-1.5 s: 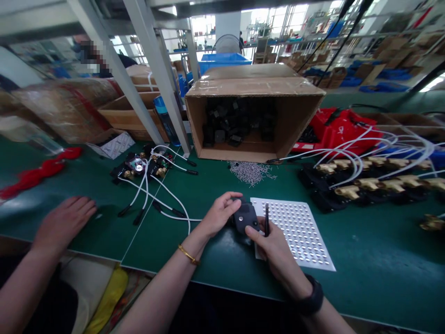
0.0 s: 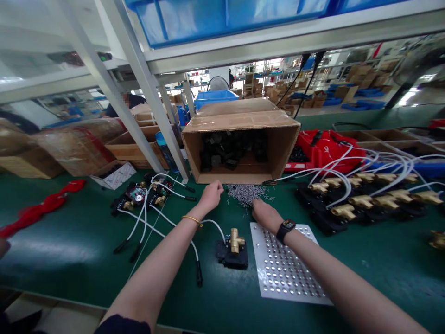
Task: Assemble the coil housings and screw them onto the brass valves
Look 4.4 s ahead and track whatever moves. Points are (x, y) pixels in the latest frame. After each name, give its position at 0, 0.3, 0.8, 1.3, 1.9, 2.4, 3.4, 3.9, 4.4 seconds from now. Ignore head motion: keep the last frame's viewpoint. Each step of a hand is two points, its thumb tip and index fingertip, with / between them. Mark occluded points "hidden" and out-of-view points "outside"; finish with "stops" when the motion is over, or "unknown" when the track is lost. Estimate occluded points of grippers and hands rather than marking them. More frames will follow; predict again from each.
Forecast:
black tweezers: (254, 226) (258, 213) (250, 225) (254, 231) (256, 239) (247, 204) (253, 275) (253, 276) hidden
left hand: (224, 188)/(224, 190) (200, 221)/(202, 218) (224, 237)/(224, 237) (222, 242)/(224, 244) (215, 247)/(228, 246) (200, 216)/(204, 211) (220, 277)/(224, 277) unknown
right hand: (255, 209)/(252, 209) (251, 218)/(247, 216) (246, 236)/(243, 236) (246, 241)/(244, 241) (250, 238)/(242, 237) (252, 209)/(251, 208) (253, 274)/(247, 275) (251, 281)/(247, 260) (243, 266)/(243, 246)

